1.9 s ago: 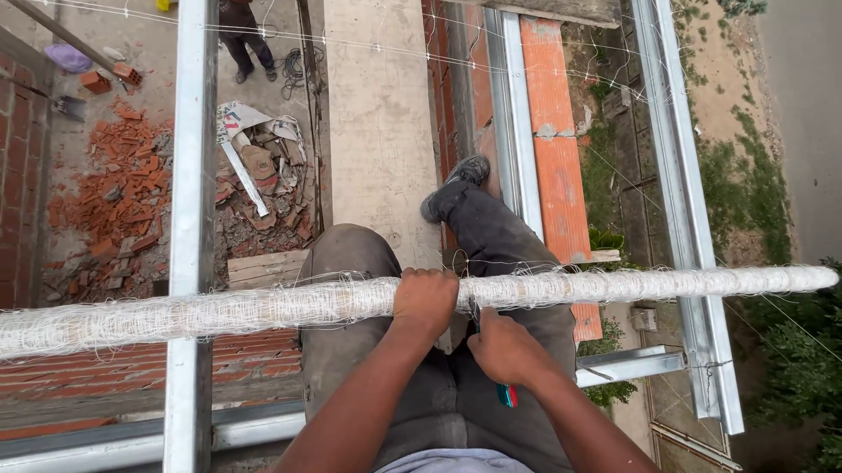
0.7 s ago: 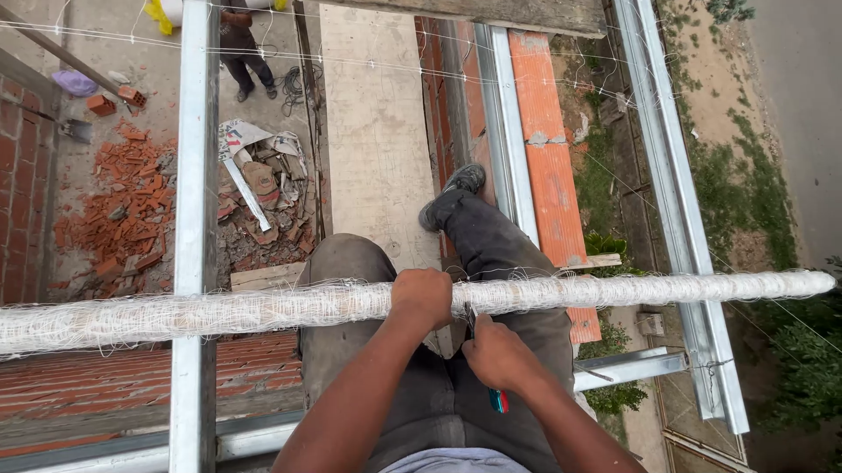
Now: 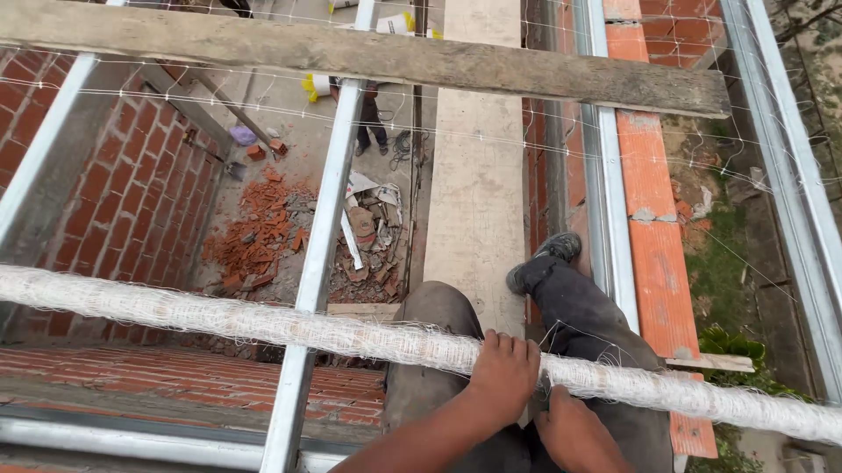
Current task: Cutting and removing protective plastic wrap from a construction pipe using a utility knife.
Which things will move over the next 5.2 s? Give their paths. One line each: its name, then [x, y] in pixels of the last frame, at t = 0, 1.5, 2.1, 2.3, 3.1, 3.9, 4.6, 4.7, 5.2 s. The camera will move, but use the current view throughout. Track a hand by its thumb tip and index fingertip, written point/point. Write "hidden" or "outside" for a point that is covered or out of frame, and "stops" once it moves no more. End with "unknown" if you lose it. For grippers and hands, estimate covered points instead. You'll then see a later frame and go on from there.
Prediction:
white mesh roll: [421, 347] [449, 371] [450, 370] [449, 365] [452, 359] [456, 352] stops
teal utility knife: [547, 398] [556, 441] [561, 452] [557, 446] [558, 440] [562, 431] [561, 427] stops
left hand: [521, 391]/[529, 342] [513, 394]/[513, 383] [516, 397]/[515, 384] [511, 390]/[509, 382] [516, 371]/[520, 364] [510, 362]/[518, 356] [510, 363]/[519, 355] [510, 363]/[520, 354] [518, 356]/[520, 355]
right hand: [544, 418]/[556, 420] [547, 428]/[556, 430] [549, 436]/[559, 440] [547, 430]/[556, 432] [553, 416]/[561, 402] [555, 419]/[564, 422] [553, 413]/[562, 420] [555, 413]/[563, 419] [553, 401]/[557, 394]

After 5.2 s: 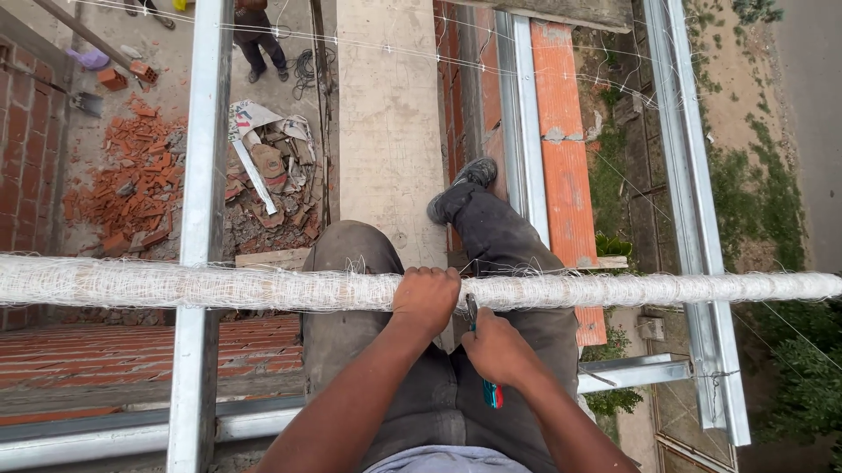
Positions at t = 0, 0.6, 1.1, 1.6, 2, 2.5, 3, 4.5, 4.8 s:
white mesh roll: [376, 292] [376, 292] [376, 294] [372, 315] [335, 325] [367, 317] [365, 309] stops
teal utility knife: [482, 349] [482, 359] [482, 358] [483, 356] [484, 328] [465, 330] [465, 323] [484, 357] [484, 356]
left hand: [442, 289]/[444, 288] [442, 291]/[444, 289] [438, 295]/[443, 288] [447, 320]/[443, 305] [451, 330]/[452, 319] [438, 323]/[437, 306] [440, 324]/[436, 309] [440, 315]/[436, 311] [438, 315]/[435, 312]
right hand: [477, 329]/[481, 320] [476, 337]/[482, 323] [475, 345]/[481, 348] [473, 342]/[481, 345] [480, 346]/[485, 339] [466, 351]/[475, 343] [461, 346]/[470, 330] [476, 348]/[488, 352] [473, 344]/[488, 349]

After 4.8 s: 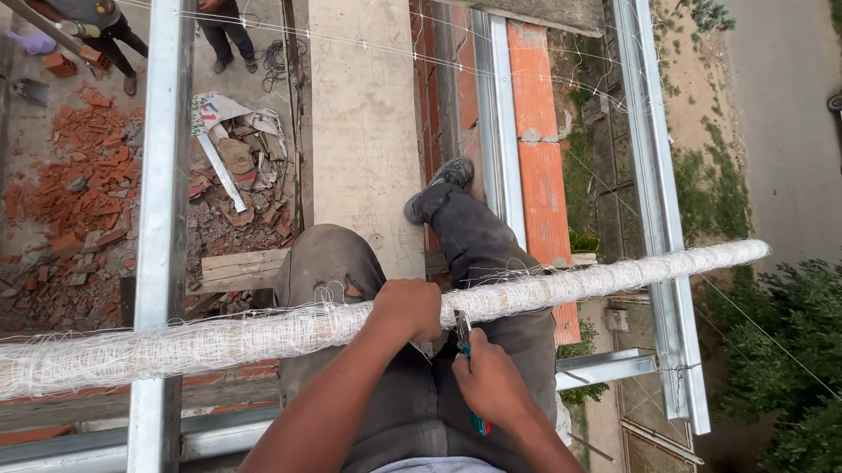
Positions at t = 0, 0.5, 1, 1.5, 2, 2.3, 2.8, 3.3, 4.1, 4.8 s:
white mesh roll: [350, 323] [353, 325] [357, 326] [348, 325] [346, 322] [342, 320] [205, 300] [187, 324] [227, 360] [209, 319]
white mesh roll: hidden hidden hidden hidden hidden hidden [633, 269] [602, 272] [618, 271] [618, 282]
teal utility knife: [471, 368] [471, 372] [470, 374] [464, 371] [457, 370] [464, 373] [493, 399] [519, 300] [486, 313] [487, 397]
left hand: [424, 327]/[420, 324] [425, 329]/[425, 321] [421, 338]/[425, 326] [426, 318]/[420, 327] [425, 322]/[421, 324] [424, 339]/[421, 319] [416, 370]/[431, 316] [415, 357]/[412, 344] [410, 354]/[411, 319] [399, 371]/[426, 347]
right hand: [460, 355]/[475, 361] [463, 363]/[474, 367] [461, 361]/[471, 363] [462, 352]/[464, 349] [453, 351]/[458, 345] [456, 364]/[462, 362] [488, 402]/[492, 395] [501, 320]/[510, 294] [479, 316]/[479, 302] [476, 401]/[483, 401]

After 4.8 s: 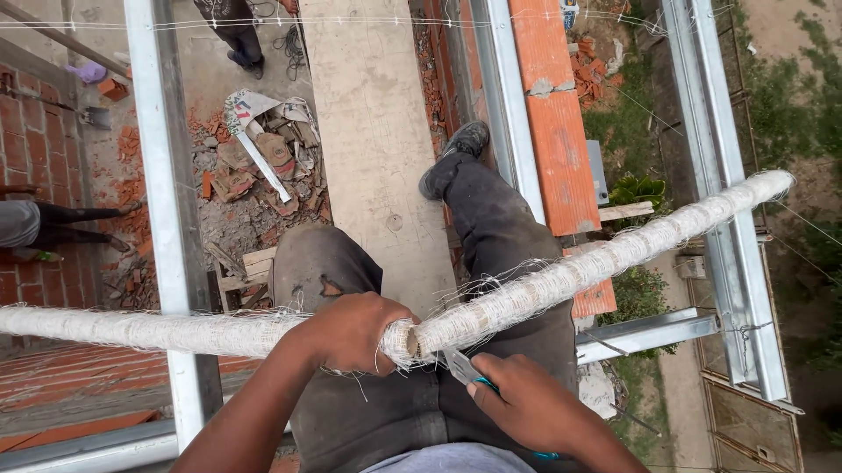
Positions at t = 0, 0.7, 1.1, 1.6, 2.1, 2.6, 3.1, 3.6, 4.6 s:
white mesh roll: [184, 334] [173, 330] [181, 325] [174, 337] [139, 395] [106, 407] [146, 395] [127, 415] [137, 414]
white mesh roll: [612, 256] [588, 254] [592, 249] [590, 238] [590, 238] [590, 238] [513, 179] [486, 193] [486, 193]
teal utility knife: [484, 385] [462, 429] [538, 334] [498, 235] [477, 236] [430, 342] [437, 262] [416, 332] [636, 448]
left hand: [383, 366]/[415, 337] [377, 369]/[379, 343] [376, 373]/[435, 315] [303, 408]/[323, 375] [266, 378]/[282, 333] [275, 366]/[273, 294] [271, 386]/[283, 319] [269, 390]/[272, 308] [334, 383]/[338, 348]
right hand: [471, 390]/[481, 388] [452, 438]/[471, 440] [530, 338]/[517, 315] [492, 226]/[488, 211] [468, 229]/[454, 208] [426, 364]/[412, 326] [439, 275]/[447, 261] [411, 345]/[397, 338] [649, 445]/[591, 453]

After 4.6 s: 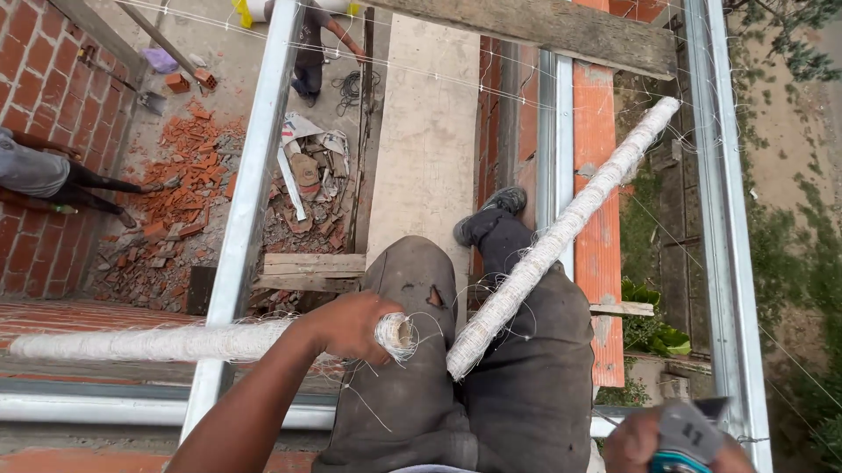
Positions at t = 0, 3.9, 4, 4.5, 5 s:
white mesh roll: [210, 343] [187, 79] [256, 75] [219, 163] [269, 135]
white mesh roll: [566, 230] hidden [642, 249] [344, 171] [314, 184]
teal utility knife: [687, 449] hidden hidden [334, 270] hidden
left hand: [383, 365]/[392, 336] [191, 204]/[159, 177] [226, 185]/[194, 153] [244, 170]/[216, 144] [281, 178]/[240, 167]

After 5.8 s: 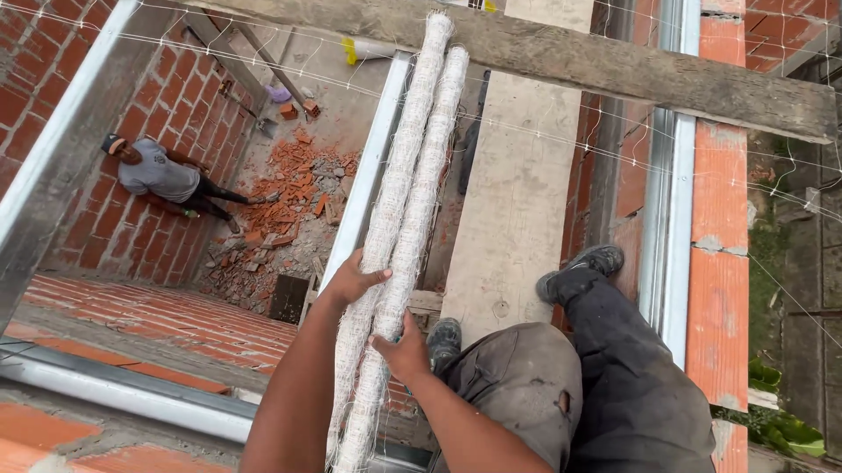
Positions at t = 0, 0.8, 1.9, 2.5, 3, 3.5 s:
white mesh roll: [385, 223] [372, 292] [380, 229] [345, 183] [101, 232] [233, 322]
white mesh roll: [407, 256] [397, 313] [455, 240] outside [490, 155] [395, 253]
left hand: [391, 270]/[362, 252] [390, 297]/[366, 268] [378, 321]/[346, 294] [346, 319]/[314, 290] [191, 430]/[160, 396] outside/[268, 470]
right hand: [371, 337]/[402, 311] [373, 349]/[411, 324] [455, 258]/[479, 226] [841, 265]/outside [575, 295]/[550, 258] [501, 351]/[491, 317]

